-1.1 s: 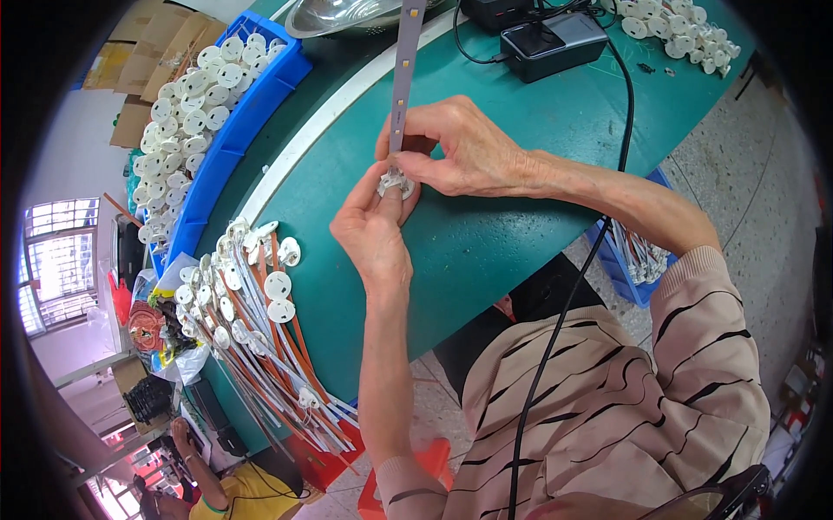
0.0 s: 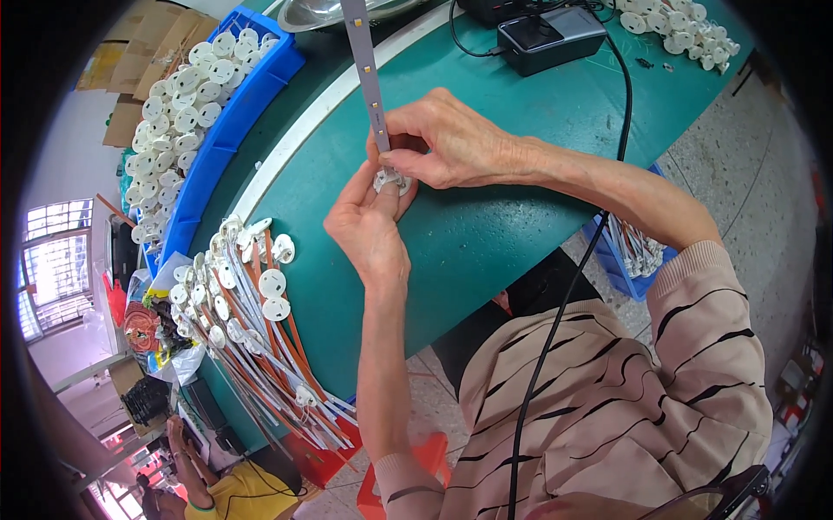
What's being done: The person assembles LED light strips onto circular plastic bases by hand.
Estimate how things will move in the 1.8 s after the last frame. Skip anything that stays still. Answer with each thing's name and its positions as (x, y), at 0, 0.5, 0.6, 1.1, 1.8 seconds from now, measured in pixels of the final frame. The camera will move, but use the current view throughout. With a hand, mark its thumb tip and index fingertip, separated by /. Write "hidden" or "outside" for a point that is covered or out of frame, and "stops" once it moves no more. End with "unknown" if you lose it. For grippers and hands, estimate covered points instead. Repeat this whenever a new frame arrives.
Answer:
long grey LED strip: (367, 68) (364, 75) (357, 75) (366, 77) (387, 92)
white circular plastic base: (391, 181) (392, 179) (390, 180) (393, 178) (473, 210)
left hand: (392, 178)/(379, 154) (392, 179)/(371, 150) (391, 179)/(370, 151) (394, 179)/(368, 148) (346, 176)/(338, 163)
right hand: (396, 160)/(386, 156) (396, 160)/(382, 157) (396, 160)/(382, 157) (396, 159)/(383, 158) (448, 172)/(455, 166)

